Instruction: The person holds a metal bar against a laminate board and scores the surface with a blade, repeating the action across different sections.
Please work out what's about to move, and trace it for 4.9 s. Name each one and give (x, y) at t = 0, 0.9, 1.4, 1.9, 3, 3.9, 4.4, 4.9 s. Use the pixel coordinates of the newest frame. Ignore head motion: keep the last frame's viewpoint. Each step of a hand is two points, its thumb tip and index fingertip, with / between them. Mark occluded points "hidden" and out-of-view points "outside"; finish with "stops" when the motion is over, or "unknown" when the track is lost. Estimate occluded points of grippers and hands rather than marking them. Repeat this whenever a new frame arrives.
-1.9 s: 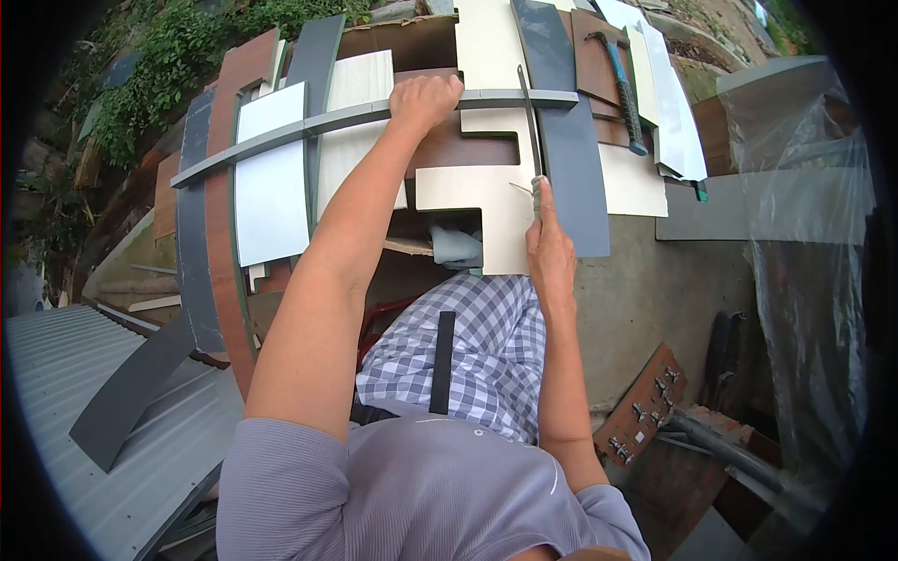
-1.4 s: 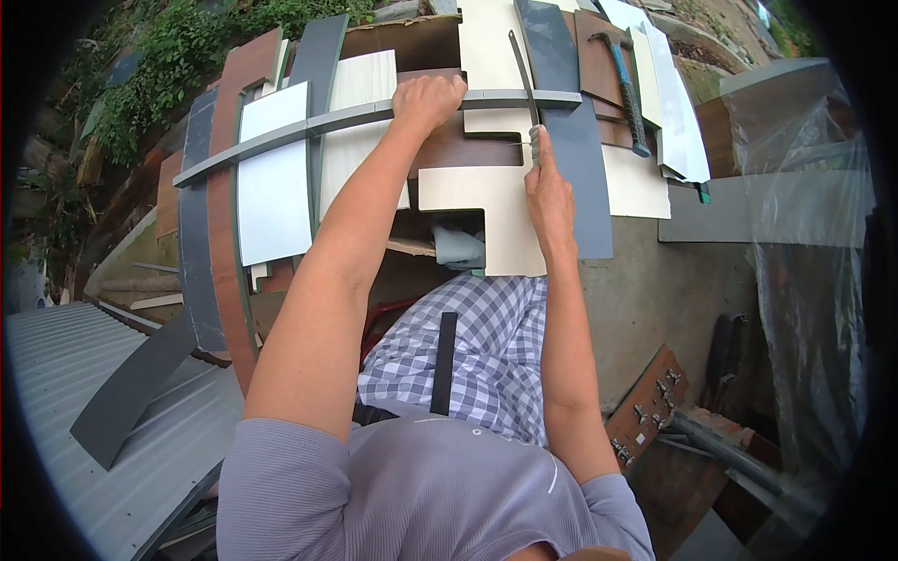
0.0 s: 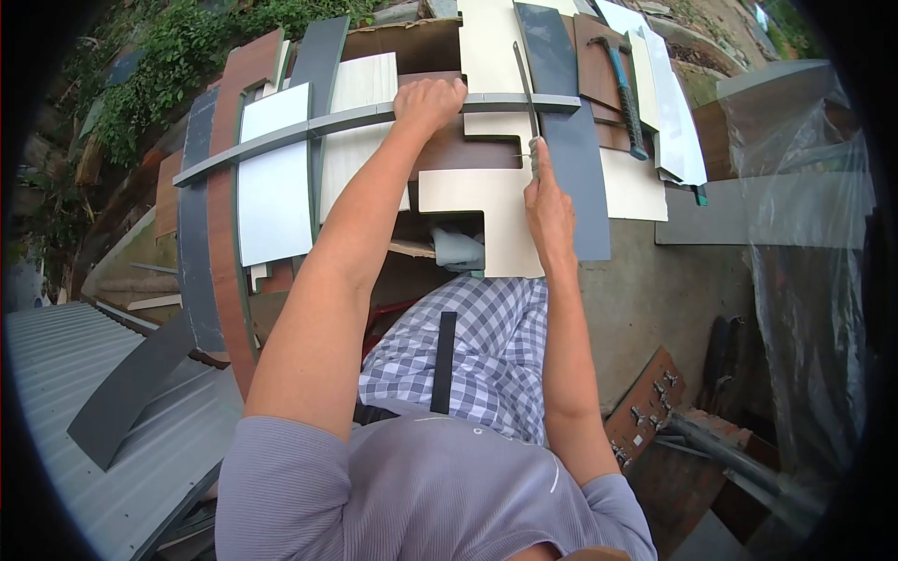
hacksaw blade with wrapped handle: (533, 116) (528, 94) (537, 140) (531, 105) (537, 129) (539, 148) (540, 140) (529, 90)
right hand: (538, 188)/(545, 147) (532, 161)/(542, 122) (537, 214)/(548, 172) (532, 174)/(544, 134) (537, 200)/(549, 159) (541, 226)/(551, 181) (540, 214)/(554, 173) (533, 151)/(543, 113)

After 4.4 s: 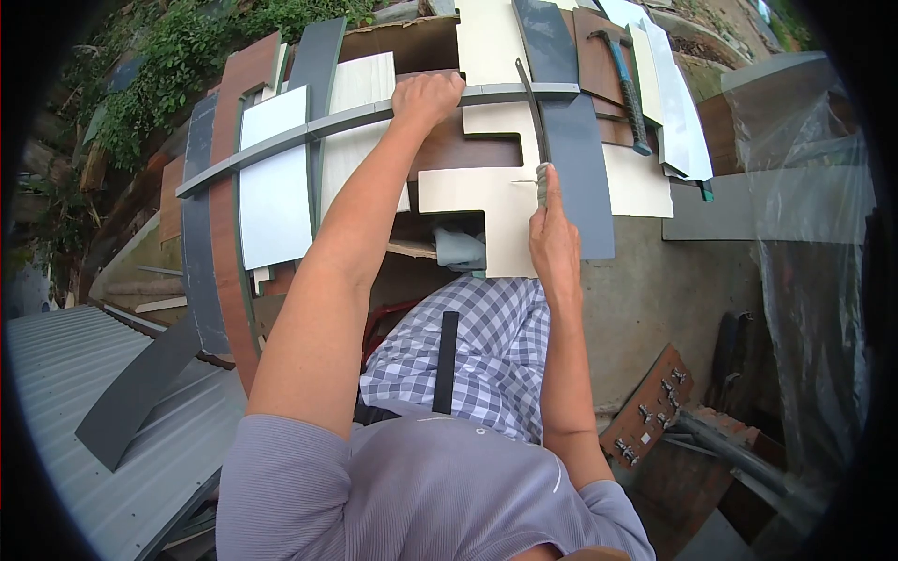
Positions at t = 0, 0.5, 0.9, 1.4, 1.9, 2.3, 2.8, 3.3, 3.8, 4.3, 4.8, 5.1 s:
hacksaw blade with wrapped handle: (539, 137) (527, 86) (534, 107) (537, 149) (537, 135) (527, 86) (537, 148) (539, 166) (545, 117) (529, 93) (544, 172) (543, 164)
right hand: (541, 213)/(554, 170) (533, 148)/(543, 109) (535, 175)/(545, 133) (537, 226)/(548, 183) (541, 209)/(554, 168) (530, 151)/(543, 113) (540, 224)/(551, 182) (539, 245)/(553, 201) (547, 187)/(561, 146) (532, 159)/(544, 117) (542, 254)/(555, 209) (542, 244)/(558, 201)

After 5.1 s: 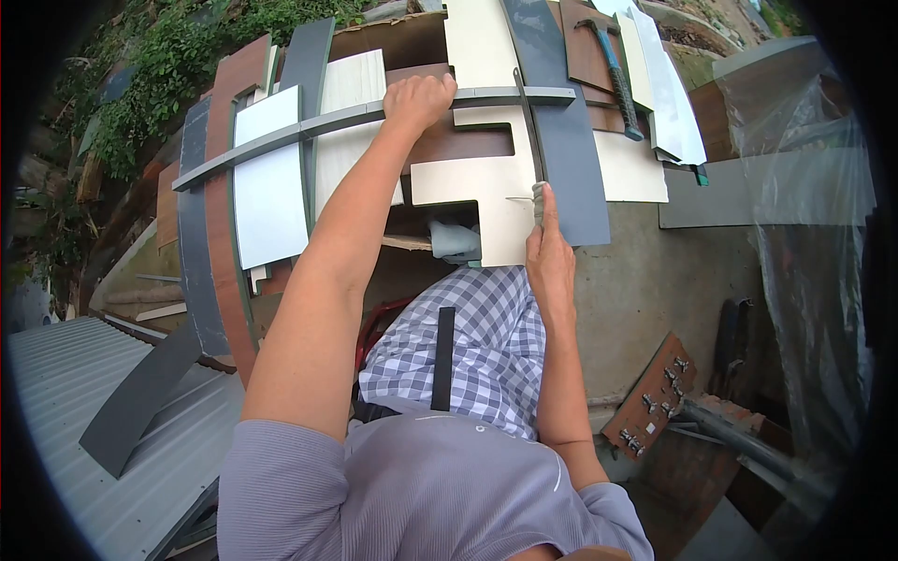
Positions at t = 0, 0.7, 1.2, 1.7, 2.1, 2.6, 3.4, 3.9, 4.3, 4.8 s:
hacksaw blade with wrapped handle: (535, 151) (518, 78) (533, 160) (540, 164) (529, 98) (521, 71) (514, 71) (530, 130) (536, 146) (512, 71)
right hand: (537, 232)/(551, 188) (524, 145)/(533, 104) (536, 239)/(548, 193) (540, 246)/(552, 203) (538, 168)/(546, 126) (530, 134)/(538, 98) (522, 129)/(530, 92) (543, 206)/(548, 163) (542, 221)/(552, 180) (525, 129)/(531, 90)

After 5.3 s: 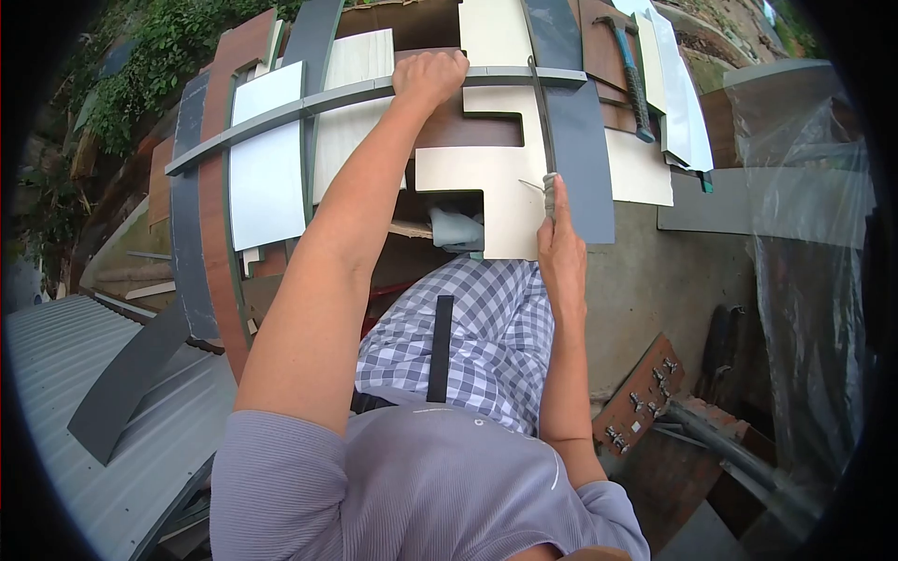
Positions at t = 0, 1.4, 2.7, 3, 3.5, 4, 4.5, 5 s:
hacksaw blade with wrapped handle: (547, 143) (551, 164) (552, 125) (533, 62) (547, 123) (557, 141) (535, 66) (552, 152)
right hand: (548, 224)/(560, 182) (551, 248)/(565, 204) (560, 197)/(572, 154) (542, 119)/(549, 84) (555, 200)/(561, 157) (566, 212)/(580, 167) (544, 124)/(552, 87) (555, 234)/(568, 190)

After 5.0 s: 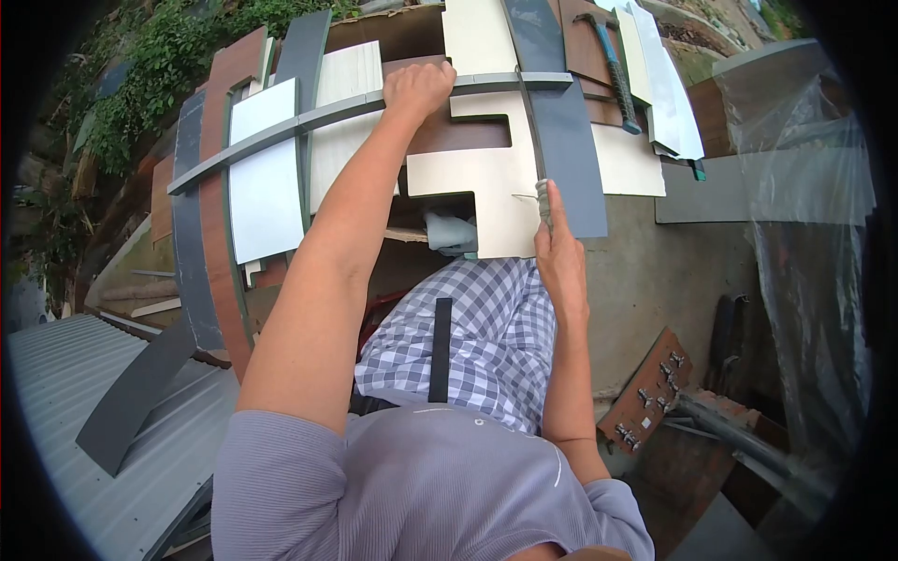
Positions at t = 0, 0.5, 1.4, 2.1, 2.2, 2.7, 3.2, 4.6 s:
hacksaw blade with wrapped handle: (537, 150) (528, 101) (535, 156) (521, 78) (522, 79) (537, 148) (540, 145) (541, 153)
right hand: (546, 230)/(556, 186) (538, 171)/(545, 131) (539, 238)/(551, 194) (531, 142)/(538, 102) (532, 145)/(540, 105) (542, 227)/(555, 181) (552, 217)/(566, 174) (555, 227)/(571, 182)

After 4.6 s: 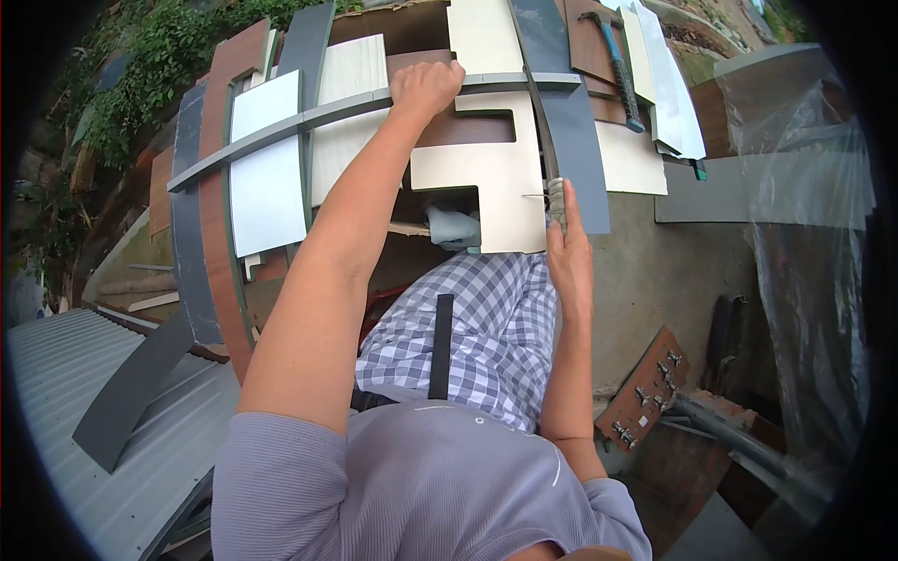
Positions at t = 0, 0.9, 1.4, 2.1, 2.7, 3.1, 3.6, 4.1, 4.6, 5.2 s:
hacksaw blade with wrapped handle: (546, 149) (540, 138) (549, 157) (531, 96) (550, 168) (551, 146) (526, 71) (549, 172) (567, 168) (531, 90)
right hand: (559, 222)/(576, 178) (550, 214)/(561, 170) (556, 236)/(571, 191) (545, 163)/(552, 122) (558, 242)/(576, 201) (568, 220)/(577, 174) (541, 129)/(545, 94) (553, 252)/(568, 209) (566, 245)/(585, 204) (545, 154)/(553, 115)

